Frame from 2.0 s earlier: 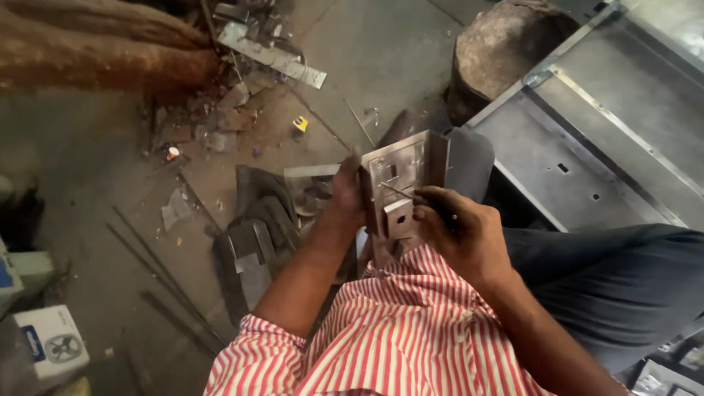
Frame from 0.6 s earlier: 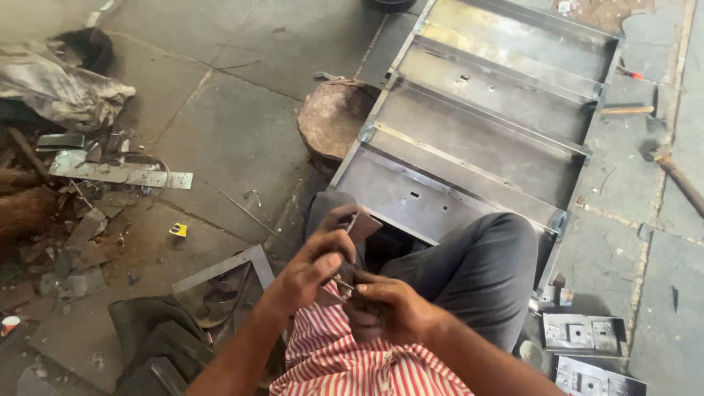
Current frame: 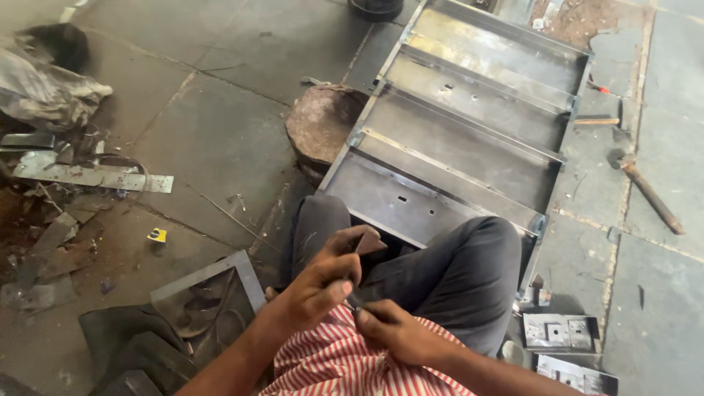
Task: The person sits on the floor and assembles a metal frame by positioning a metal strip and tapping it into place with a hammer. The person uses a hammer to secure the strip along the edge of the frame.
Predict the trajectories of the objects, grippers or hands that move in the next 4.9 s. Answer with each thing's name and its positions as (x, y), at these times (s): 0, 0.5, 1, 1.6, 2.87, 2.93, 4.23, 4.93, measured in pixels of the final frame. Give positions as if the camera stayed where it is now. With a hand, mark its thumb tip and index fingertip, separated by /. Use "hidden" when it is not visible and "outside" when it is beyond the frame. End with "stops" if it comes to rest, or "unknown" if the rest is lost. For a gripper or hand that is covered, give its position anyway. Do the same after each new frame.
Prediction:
steel lock housing bracket: (354, 259) (329, 253) (338, 259) (340, 256) (360, 266) (334, 289) (336, 254) (337, 252)
dark-handled hand tool: (357, 303) (351, 283) (348, 307) (352, 311) (376, 317) (374, 340) (374, 283) (380, 287)
left hand: (343, 284)/(345, 283) (323, 240)/(327, 245) (330, 276)/(333, 277) (341, 280)/(345, 277) (359, 295)/(369, 284) (362, 306)/(372, 295) (347, 244)/(357, 240) (345, 238)/(354, 235)
right hand: (352, 349)/(348, 319) (341, 308)/(350, 272) (354, 332)/(349, 315) (354, 360)/(350, 325) (399, 275)/(407, 275) (380, 310)/(380, 317) (388, 308)/(389, 266) (373, 316)/(398, 265)

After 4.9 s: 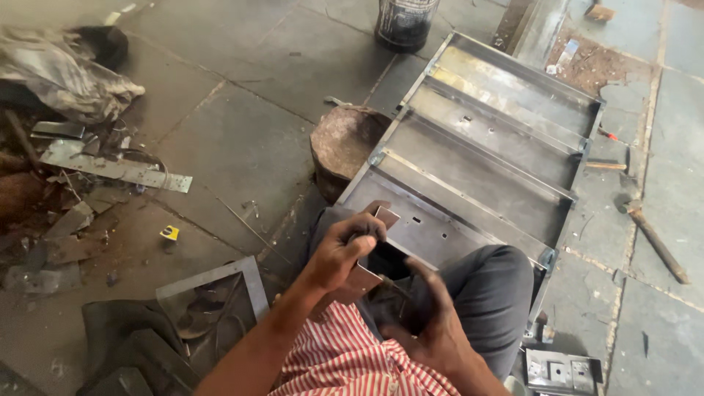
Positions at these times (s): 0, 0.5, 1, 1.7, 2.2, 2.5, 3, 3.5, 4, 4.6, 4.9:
steel lock housing bracket: (363, 259) (359, 262) (342, 273) (346, 274) (339, 259) (313, 156) (296, 154) (259, 171) (246, 181) (259, 124) (259, 124)
dark-handled hand tool: (405, 297) (406, 287) (420, 288) (422, 301) (404, 286) (327, 212) (295, 201) (281, 214) (272, 223) (302, 228) (374, 224)
left hand: (373, 246)/(381, 244) (363, 222)/(391, 237) (351, 218)/(395, 239) (356, 224)/(397, 237) (344, 224)/(354, 210) (104, 205)/(148, 171) (45, 265)/(64, 240) (98, 252)/(112, 234) (143, 238)/(152, 224) (154, 299)/(149, 290) (207, 328)/(195, 322)
right hand: (395, 325)/(424, 277) (420, 284)/(386, 268) (422, 293)/(410, 270) (433, 276)/(406, 270) (405, 260)/(404, 286) (330, 207)/(322, 200) (287, 205)/(288, 209) (272, 222)/(274, 224) (258, 226)/(261, 230) (295, 233)/(290, 233) (367, 220)/(362, 231)

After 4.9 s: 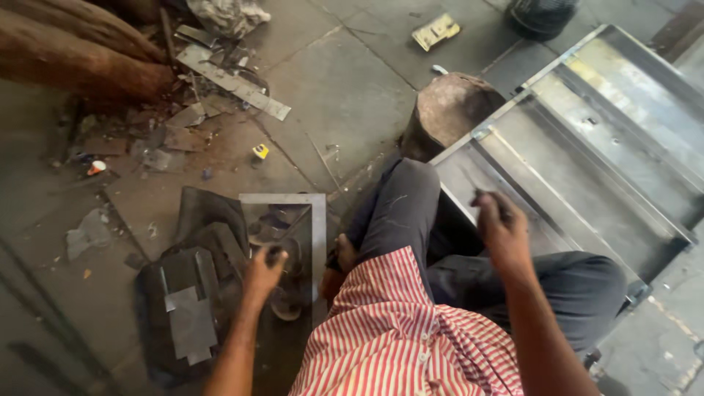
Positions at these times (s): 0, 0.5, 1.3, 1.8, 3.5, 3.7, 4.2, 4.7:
steel lock housing bracket: (436, 31) (436, 31) hidden hidden (424, 12) (481, 44) (517, 223) (517, 219)
dark-handled hand tool: (489, 201) (702, 227) (454, 21) (425, 24) hidden (489, 18) (473, 176) (491, 234)
left hand: (285, 251)/(275, 243) (288, 255)/(283, 245) (328, 125)/(318, 120) (354, 109)/(319, 90) (282, 82)/(275, 82) (255, 96)/(247, 99) (276, 304)/(274, 303) (460, 143)/(459, 119)
right hand: (484, 195)/(471, 205) outside/(683, 235) (447, 25)/(447, 26) (421, 24)/(420, 27) outside (460, 36)/(463, 40) (461, 192)/(459, 181) (476, 250)/(480, 232)

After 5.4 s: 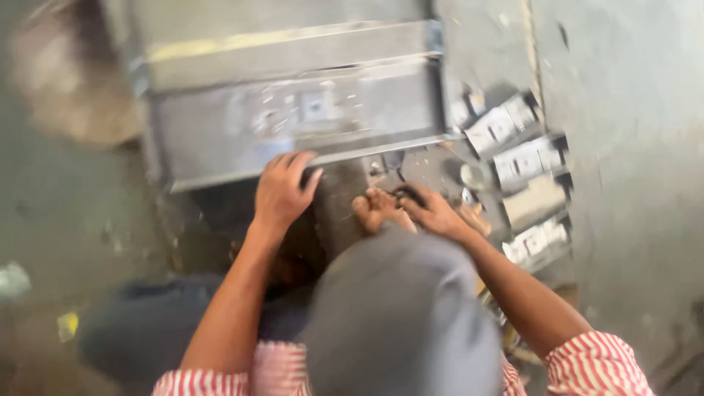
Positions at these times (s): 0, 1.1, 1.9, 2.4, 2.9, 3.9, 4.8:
large ribbed sheet-metal frame: (292, 61) (324, 54) (357, 84) stops
small green-patterned cardboard box: hidden (474, 254) (431, 189) (366, 179) (369, 211) hidden hidden
left hand: (318, 170)/(312, 155) (358, 143)/(346, 141) (375, 156)/(391, 160) (352, 152)/(370, 145) (350, 157)/(384, 159) (338, 192)/(353, 204) (333, 165)/(334, 154)
right hand: (445, 203)/(452, 178) (476, 264)/(481, 266) (463, 195)/(463, 172) (381, 232)/(383, 188) (390, 258)/(387, 231) (371, 213)/(374, 211) (399, 143)/(407, 129)

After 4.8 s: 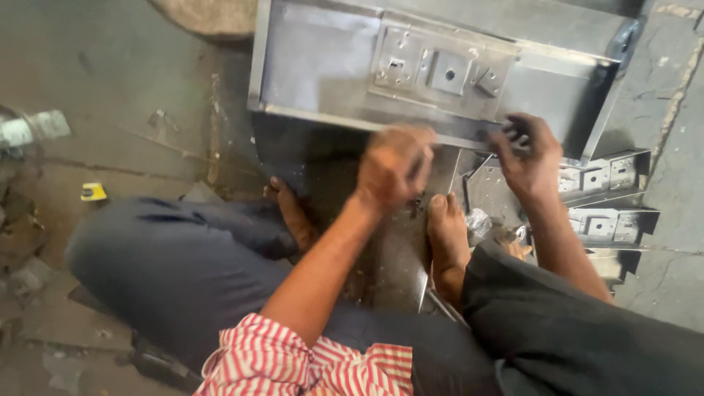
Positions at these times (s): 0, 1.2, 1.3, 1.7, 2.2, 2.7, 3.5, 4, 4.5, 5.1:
steel lock housing bracket: (442, 75) (442, 77) (442, 77) (443, 75) (444, 74) (443, 73) (443, 69) (451, 59) stops
large ribbed sheet-metal frame: (451, 49) (451, 49) (451, 49) (451, 49) (451, 49) (451, 49) (451, 49) (451, 49) (448, 39) (438, 31)
left hand: (427, 152)/(433, 140) (378, 105)/(374, 93) (378, 105)/(374, 93) (375, 103)/(373, 93) (374, 104)/(372, 92) (375, 104)/(372, 93) (374, 104)/(371, 93) (364, 108)/(356, 98) (364, 118)/(347, 120) (358, 113)/(342, 120)
right hand: (498, 138)/(512, 124) (495, 122)/(496, 113) (495, 121)/(495, 112) (494, 121)/(495, 115) (495, 121)/(497, 118) (495, 124)/(496, 117) (496, 122)/(495, 116) (512, 132)/(517, 124) (505, 160)/(518, 152) (504, 143)/(513, 134)

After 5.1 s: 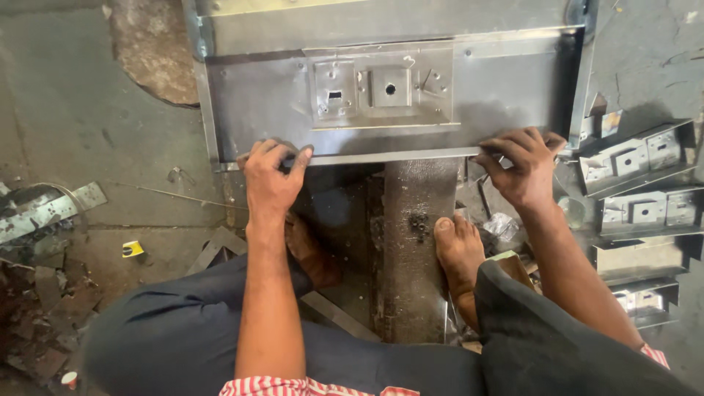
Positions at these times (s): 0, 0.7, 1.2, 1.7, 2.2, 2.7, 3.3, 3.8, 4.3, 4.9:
steel lock housing bracket: (382, 88) (382, 88) (389, 89) (380, 86) (388, 85) (384, 84) (386, 94) (386, 94) (383, 96) (396, 88)
large ribbed sheet-metal frame: (391, 53) (388, 48) (393, 69) (393, 69) (393, 69) (393, 69) (404, 96) (401, 105) (394, 108) (404, 88)
left hand: (309, 150)/(295, 159) (307, 145)/(291, 144) (407, 175)/(411, 86) (384, 130)/(394, 89) (385, 127)/(403, 85) (386, 124)/(400, 82) (385, 123)/(394, 87) (391, 117)/(399, 73) (388, 117)/(394, 77) (429, 161)/(440, 141)
right hand: (476, 157)/(483, 147) (474, 152)/(482, 137) (448, 170)/(461, 115) (449, 162)/(445, 124) (437, 187)/(438, 181) (433, 218)/(433, 208) (450, 112)/(461, 110) (488, 139)/(472, 139) (479, 132)/(467, 137) (450, 227)/(449, 224)

